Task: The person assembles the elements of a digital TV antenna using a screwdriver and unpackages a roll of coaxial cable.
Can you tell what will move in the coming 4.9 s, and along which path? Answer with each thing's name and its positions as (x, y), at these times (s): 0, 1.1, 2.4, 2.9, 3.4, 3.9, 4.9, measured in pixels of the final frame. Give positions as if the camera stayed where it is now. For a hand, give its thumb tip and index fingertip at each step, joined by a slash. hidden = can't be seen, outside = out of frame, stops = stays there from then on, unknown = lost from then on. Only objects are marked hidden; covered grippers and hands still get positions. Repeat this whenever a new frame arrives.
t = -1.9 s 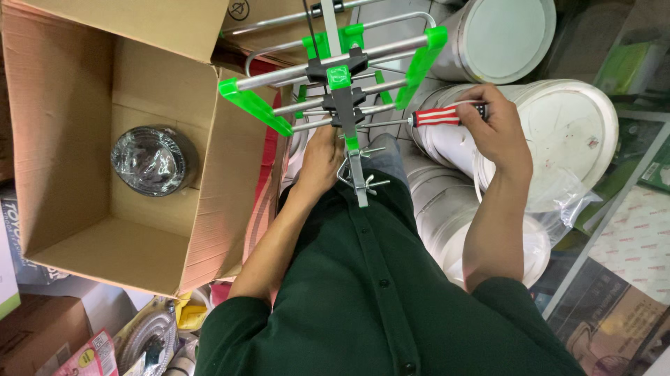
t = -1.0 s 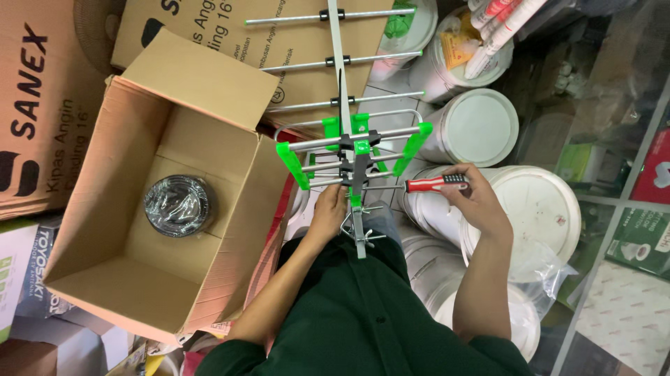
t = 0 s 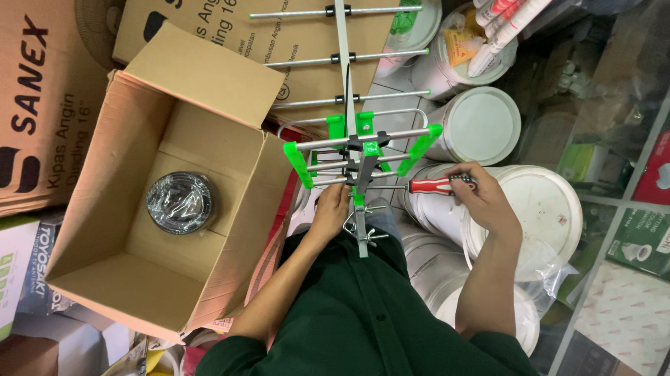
silver and green TV antenna: (351, 125) (348, 125) (348, 127) (346, 124) (364, 149) stops
flag-pattern screwdriver: (425, 186) (422, 188) (421, 189) (421, 188) (427, 180) (458, 208) (509, 213)
long black cable tie: (348, 94) (343, 93) (341, 99) (335, 98) (324, 149) (303, 243) (564, 182)
left hand: (348, 187)/(347, 186) (345, 188)/(346, 185) (345, 188)/(346, 186) (345, 183)/(347, 192) (323, 195)/(323, 195) (374, 299)/(373, 298) (551, 243)/(557, 225)
right hand: (453, 183)/(450, 174) (445, 198)/(446, 178) (444, 191)/(447, 179) (445, 197)/(444, 182) (461, 194)/(459, 181) (505, 219)/(488, 209) (533, 239)/(557, 227)

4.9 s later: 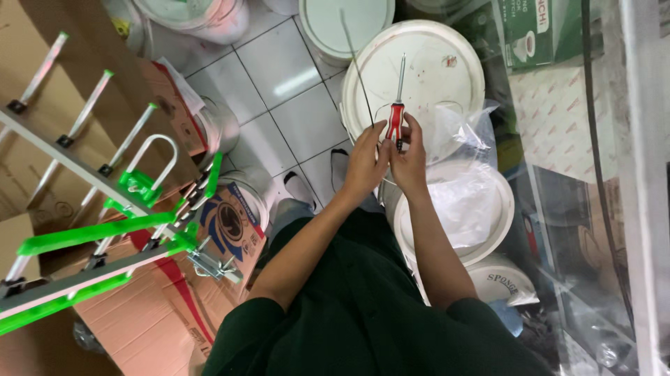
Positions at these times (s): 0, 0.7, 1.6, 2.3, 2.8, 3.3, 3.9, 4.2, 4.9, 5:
silver and green TV antenna: (131, 196) (131, 196) (131, 196) (171, 142) (182, 136) (173, 143) (171, 144) (141, 166) (172, 180) (182, 178)
flag-pattern screwdriver: (397, 113) (395, 110) (426, 101) stops
long black cable tie: (359, 75) (366, 78) (285, 134) (222, 115) (190, 106) (176, 113) (210, 155) (226, 175) (251, 175) (254, 175)
left hand: (388, 140)/(385, 119) (371, 147)/(380, 127) (253, 276)/(238, 253) (192, 181)/(195, 171) (204, 180)/(205, 168) (200, 186)/(202, 173) (184, 200)/(187, 185) (198, 211)/(203, 199) (193, 200)/(191, 190) (204, 199)/(209, 186)
right hand: (390, 139)/(407, 113) (390, 140)/(404, 119) (282, 161)/(279, 161) (231, 156)/(226, 140) (241, 151)/(238, 139) (230, 159)/(228, 144) (247, 152)/(248, 142) (245, 209)/(243, 202) (262, 243)/(251, 224) (265, 244)/(255, 225)

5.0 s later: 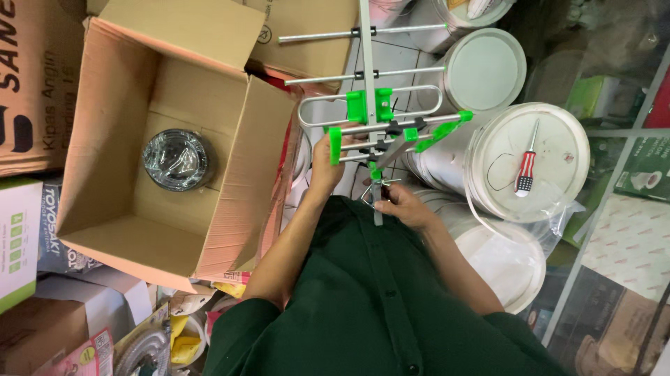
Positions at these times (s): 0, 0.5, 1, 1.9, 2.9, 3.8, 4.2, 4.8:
silver and green TV antenna: (371, 107) (389, 130) (409, 117) (401, 110) (416, 114) (426, 115) (425, 116) (435, 114)
long black cable tie: (391, 140) (405, 148) hidden hidden (387, 87) (413, 74) (409, 77) (437, 75)
left hand: (351, 137)/(356, 128) (366, 153)/(385, 151) (402, 146)/(411, 140) (399, 134)/(401, 128) (402, 136)/(396, 130) (375, 169)/(381, 149) (378, 174)/(381, 149) (369, 143)/(382, 145)
right hand: (376, 206)/(365, 185) (395, 222)/(385, 202) (400, 191)/(397, 175) (396, 167)/(404, 141) (415, 116)/(434, 90) (437, 90)/(443, 97) (439, 94)/(443, 97) (456, 90)/(463, 94)

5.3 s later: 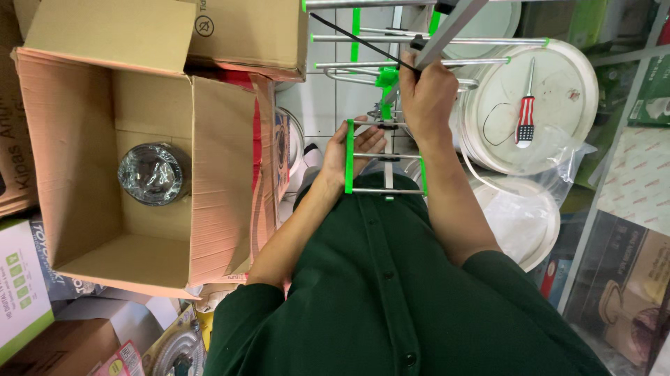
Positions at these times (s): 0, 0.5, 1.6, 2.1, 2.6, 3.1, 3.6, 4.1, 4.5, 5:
silver and green TV antenna: (394, 81) (380, 92) (299, 62) (323, 54) (330, 64) (330, 69) (335, 62) (333, 62) (336, 63) (338, 58)
long black cable tie: (363, 41) (338, 67) hidden hidden hidden hidden hidden (382, 88) hidden hidden
left hand: (345, 122)/(363, 120) (337, 127)/(354, 139) (284, 149)/(297, 130) (283, 140)/(303, 126) (274, 132)/(311, 130) (278, 134)/(312, 132) (272, 133)/(322, 133) (269, 131)/(330, 137) (270, 131)/(333, 134) (276, 129)/(336, 134)
right hand: (407, 53)/(415, 65) (387, 65)/(395, 66) (276, 36)/outside (383, 116)/(356, 126) (375, 124)/(362, 124) (374, 123)/(360, 125) (374, 144)/(362, 131) (369, 147)/(358, 135) (383, 113)/(355, 126) (427, 100)/(417, 97)

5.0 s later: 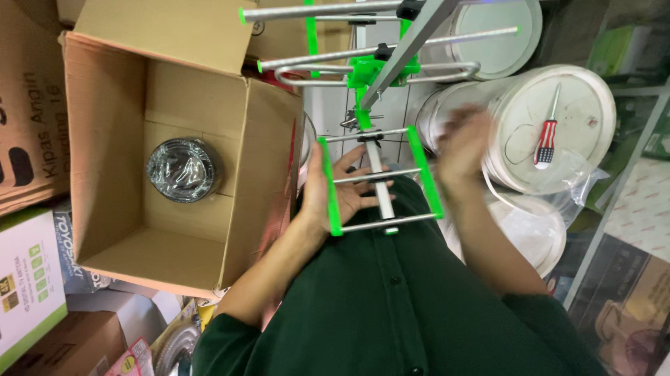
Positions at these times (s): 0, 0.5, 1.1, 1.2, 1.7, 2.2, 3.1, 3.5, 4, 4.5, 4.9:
silver and green TV antenna: (380, 73) (382, 74) (368, 96) (371, 97) (354, 86) (353, 86) (353, 80) (350, 73) (342, 67) (338, 75) (323, 69)
long black cable tie: hidden hidden (423, 123) (427, 119) (414, 105) (456, 65) (485, 86) (430, 88) (392, 20) outside outside
left hand: (314, 142)/(369, 147) (316, 145)/(368, 148) (309, 173)/(370, 176) (308, 175)/(369, 177) (297, 168)/(359, 166) (298, 165)/(357, 160) (300, 161)/(360, 156) (301, 157)/(362, 153) (295, 157)/(355, 151) (294, 159)/(353, 152) (280, 153)/(339, 147)
right hand: (465, 118)/(452, 114) (451, 103)/(437, 106) (404, 161)/(405, 154) (407, 168)/(409, 157) (403, 148)/(394, 138) (437, 117)/(423, 113) (456, 117)/(443, 117) (419, 133)/(418, 118) (397, 45)/(406, 44) (373, 1)/outside outside

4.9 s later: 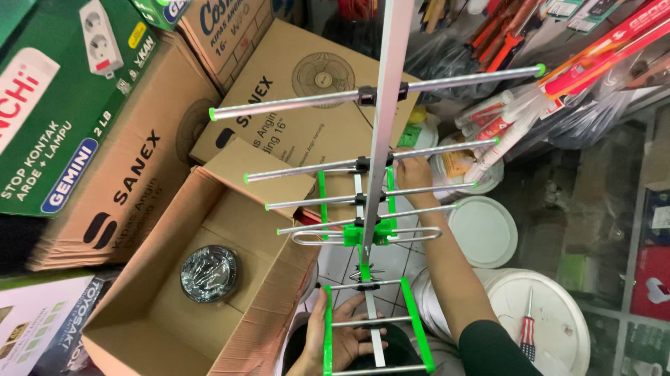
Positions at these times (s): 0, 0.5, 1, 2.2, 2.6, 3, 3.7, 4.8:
silver and green TV antenna: (370, 232) (368, 228) (375, 233) (395, 237) (391, 238) (387, 238) (378, 237) (388, 257)
long black cable tie: (361, 117) (346, 119) (346, 119) hidden hidden hidden hidden hidden
left hand: (320, 288)/(367, 294) (321, 284)/(368, 289) (333, 291)/(381, 296) (328, 286)/(345, 279) (348, 284)/(374, 281) (340, 282)/(381, 286) (332, 284)/(372, 288) (347, 299)/(387, 306)
right hand: (401, 161)/(394, 151) (408, 173)/(406, 164) (417, 298)/(403, 283) (431, 310)/(416, 291) (426, 306)/(412, 288) (429, 303)/(415, 282) (471, 278)/(442, 255) (411, 220)/(402, 215)

